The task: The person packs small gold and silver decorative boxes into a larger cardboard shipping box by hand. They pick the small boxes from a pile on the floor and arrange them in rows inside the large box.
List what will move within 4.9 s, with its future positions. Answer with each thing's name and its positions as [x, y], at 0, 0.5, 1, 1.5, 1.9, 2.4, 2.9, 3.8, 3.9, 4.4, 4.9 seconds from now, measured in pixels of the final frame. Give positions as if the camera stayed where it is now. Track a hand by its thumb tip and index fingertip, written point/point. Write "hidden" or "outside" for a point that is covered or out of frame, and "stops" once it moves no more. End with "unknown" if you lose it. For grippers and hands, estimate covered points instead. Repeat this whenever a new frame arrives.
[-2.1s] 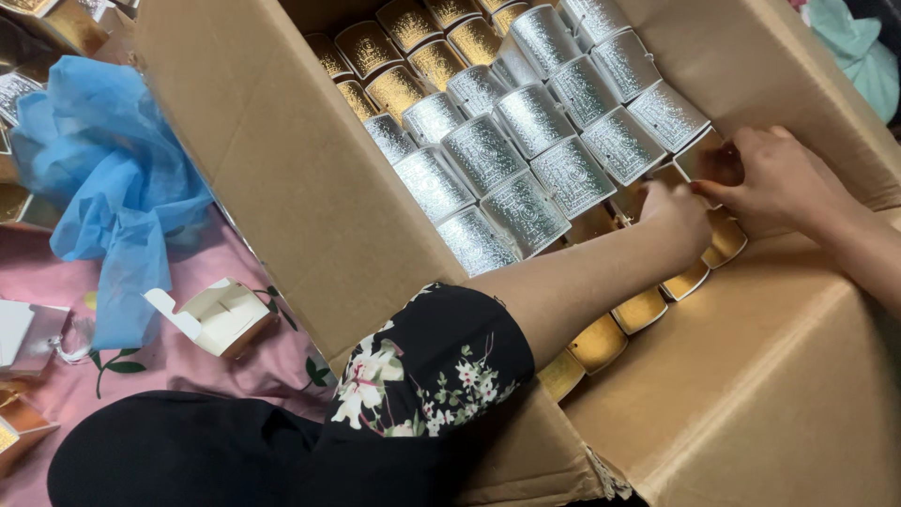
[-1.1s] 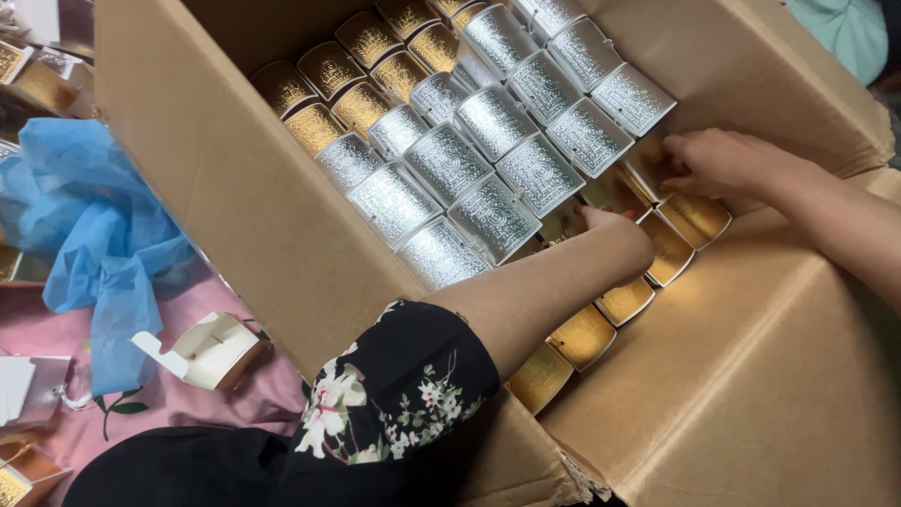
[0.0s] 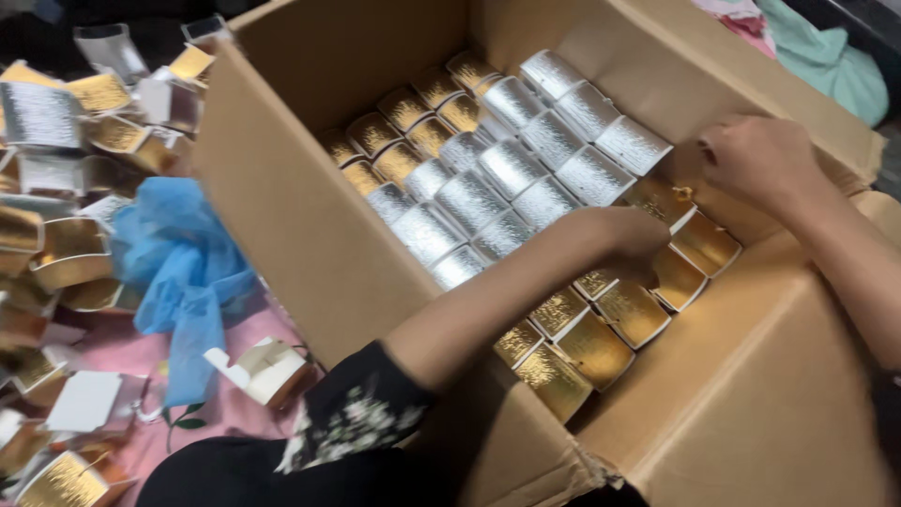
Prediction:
large cardboard shipping box: [535, 239] [532, 249] [488, 243] [322, 239] stops
small silver box: [93, 403] [93, 403] [93, 403] [93, 403] [95, 368] [98, 321] [135, 278] [149, 270] [147, 273] [139, 250] [143, 254]
left hand: [645, 287]/[654, 259] [408, 249]/[394, 245] [393, 334]/[382, 323] [158, 289]/[143, 280] outside outside [67, 306]/[108, 262] [69, 289]/[115, 264] [66, 283]/[119, 262] [75, 286]/[123, 260] [103, 285]/[109, 273]
right hand: [708, 154]/[710, 147] [442, 426]/[495, 360] [548, 444]/[554, 379] [319, 365]/[323, 325] [90, 426]/[71, 391] [63, 336]/[90, 302] [158, 293]/[167, 255] [172, 324]/[168, 319] [162, 332]/[158, 330] [125, 303]/[117, 248] [104, 279]/[125, 235]

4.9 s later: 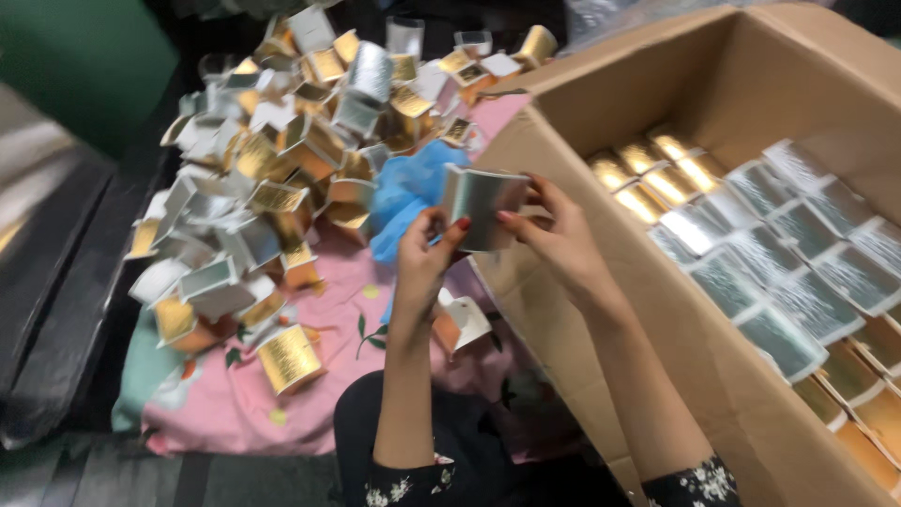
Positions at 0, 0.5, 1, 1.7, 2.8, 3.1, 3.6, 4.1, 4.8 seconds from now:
open gold box with white flaps: [460, 325] [460, 325] [460, 325] [460, 325] [460, 325] [460, 325] [456, 327] [402, 258] hidden
small silver box: [483, 208] [670, 119] [691, 193] [652, 244] hidden hidden hidden hidden hidden
small silver box: [214, 287] [214, 287] [214, 287] [214, 287] [214, 287] [214, 287] [212, 271] [256, 291] [304, 296]
left hand: [466, 222]/[458, 214] [644, 253]/[615, 196] [687, 282]/[674, 242] [683, 282]/[667, 250] [424, 237]/[393, 224] [410, 263]/[386, 261] [425, 262]/[405, 249] [408, 253]/[368, 231] [425, 223]/[383, 217]
right hand: [504, 216]/[506, 190] [658, 131]/[694, 63] [667, 189]/[689, 170] [628, 254]/[636, 234] [544, 223]/[554, 185] [359, 284]/[346, 248] [238, 289]/[201, 243] [280, 254]/[266, 242] [327, 318]/[300, 276]

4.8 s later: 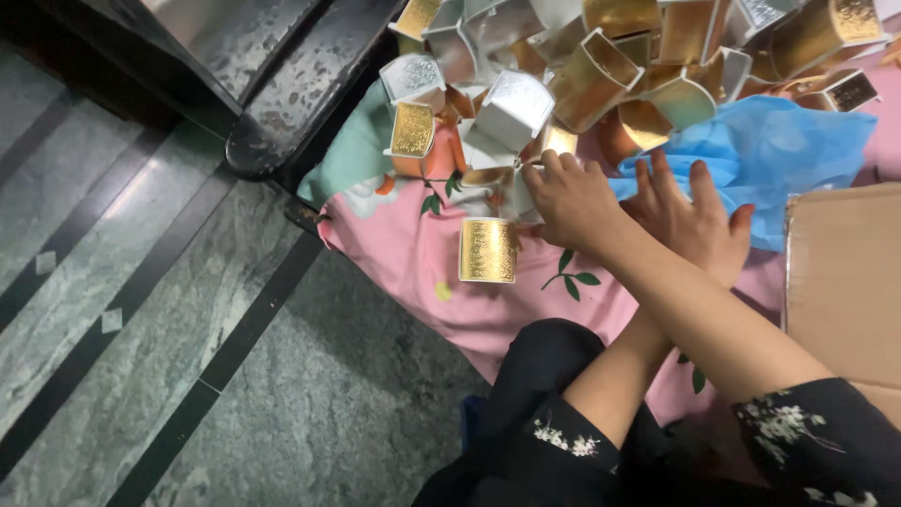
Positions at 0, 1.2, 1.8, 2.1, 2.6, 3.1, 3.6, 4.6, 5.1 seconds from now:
small silver box: [521, 192] outside outside outside outside outside outside outside outside
left hand: [751, 210]/[700, 164] [779, 207]/[796, 193] outside outside outside outside outside outside outside
right hand: [530, 232]/[533, 166] outside outside outside outside outside outside outside outside

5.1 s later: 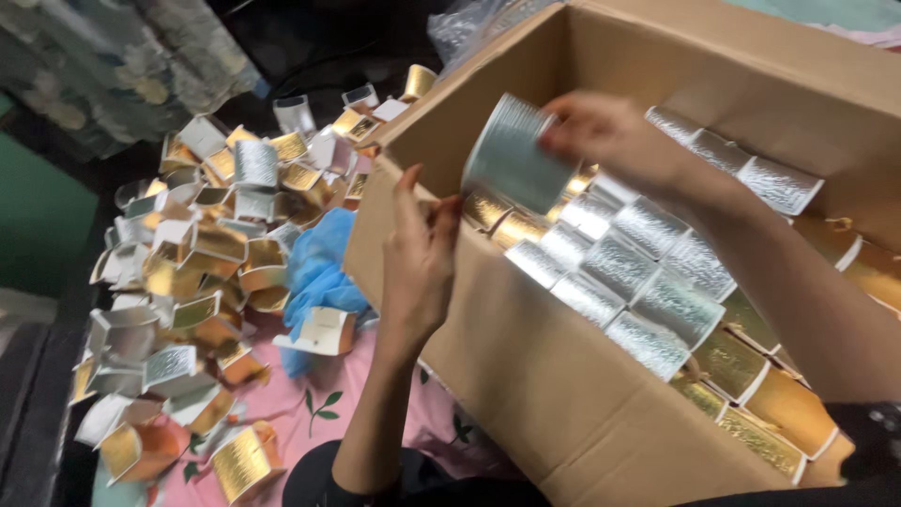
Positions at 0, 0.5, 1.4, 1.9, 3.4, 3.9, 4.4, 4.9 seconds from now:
small silver box: [518, 155] [568, 200] [571, 222] [587, 216] stops
small silver box with white tassel: [172, 369] [172, 369] [172, 369] [172, 369] [179, 374] [322, 298] [452, 249] [479, 244]
left hand: [444, 200]/[418, 172] [552, 210]/[545, 208] [552, 226]/[540, 217] [410, 243]/[396, 235] [228, 390]/[237, 380] [313, 302]/[317, 275] [419, 277]/[431, 272] [440, 278]/[463, 271]
right hand: [550, 139]/[540, 130] [572, 191]/[576, 177] [580, 215]/[579, 195] [523, 184]/[532, 156] [228, 350]/[180, 348] [362, 343]/[328, 290] [473, 293]/[458, 214] [498, 294]/[475, 209]

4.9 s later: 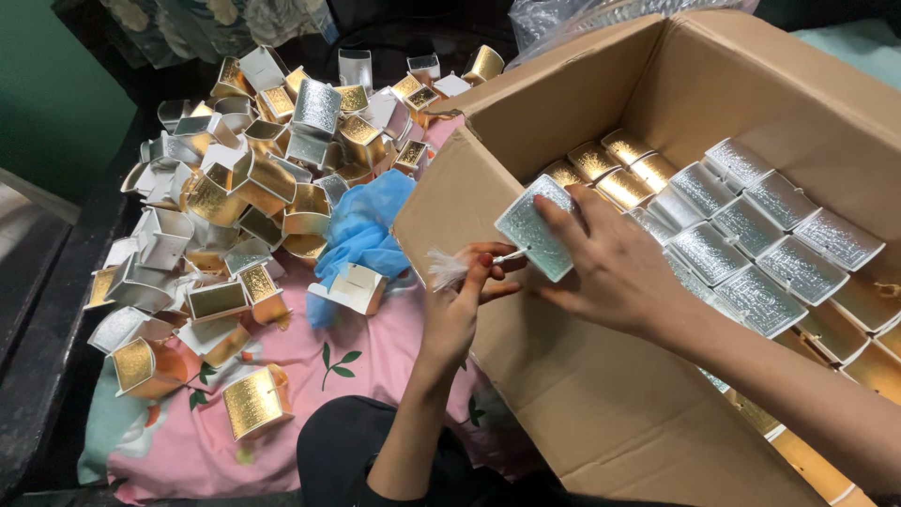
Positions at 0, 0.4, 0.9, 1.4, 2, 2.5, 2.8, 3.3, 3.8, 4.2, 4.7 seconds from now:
small silver box with white tassel: [542, 227] [540, 252] [547, 269] [553, 262] [648, 150] [634, 166] [628, 171] [640, 204] [638, 208] [629, 210] [632, 213]
left hand: [485, 255]/[506, 255] [483, 264]/[504, 274] [493, 272]/[506, 277] [506, 268]/[519, 272] [557, 239]/[560, 239] [629, 259]/[634, 250] [600, 285]/[604, 282] [595, 283]/[603, 285] [597, 277]/[601, 282] [602, 272]/[607, 278] [607, 268]/[614, 267]
right hand: [543, 281]/[547, 192] [560, 291]/[501, 209] [577, 309]/[524, 212] [531, 323]/[539, 199] [638, 191]/[655, 105] [624, 188]/[649, 128] [617, 196]/[650, 141] [634, 231]/[641, 175] [652, 217]/[665, 176] [619, 207]/[617, 172] [636, 222]/[629, 192]

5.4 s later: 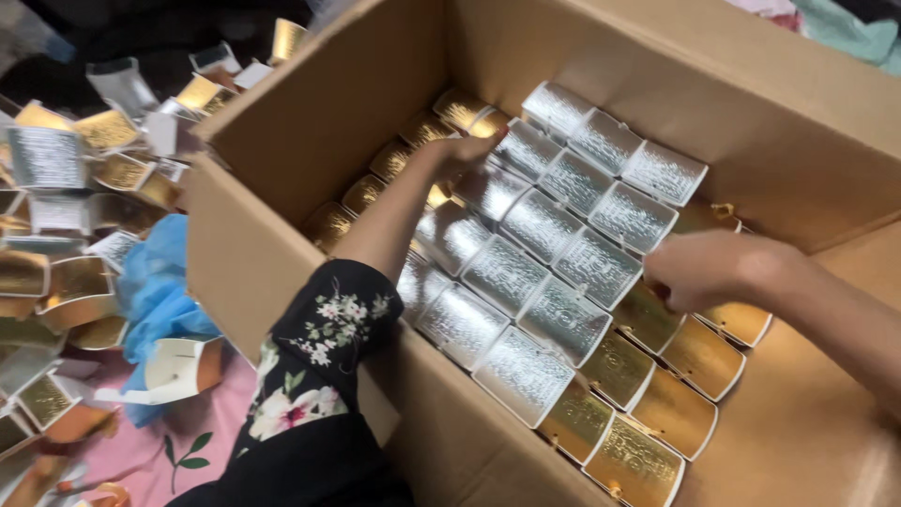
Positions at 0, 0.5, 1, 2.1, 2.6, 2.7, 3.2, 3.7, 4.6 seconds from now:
open gold box with white flaps: [180, 369] [180, 369] [180, 369] [180, 369] [180, 369] [180, 369] [180, 369] [190, 392] [173, 365]
left hand: [506, 126]/[488, 147] [489, 114]/[476, 144] [503, 188]/[481, 193] [502, 195]/[474, 175] [515, 145]/[476, 180] [513, 131]/[469, 165] [292, 324]/[263, 291] [176, 403]/[127, 408] [194, 363]/[196, 363]
right hand: [679, 297]/[671, 300] [668, 313]/[639, 308] [667, 316]/[650, 308] [665, 324]/[667, 309] [668, 314]/[685, 298] [668, 311]/[696, 296] [591, 327]/[631, 323] [168, 448]/[187, 421] [112, 432]/[97, 413]

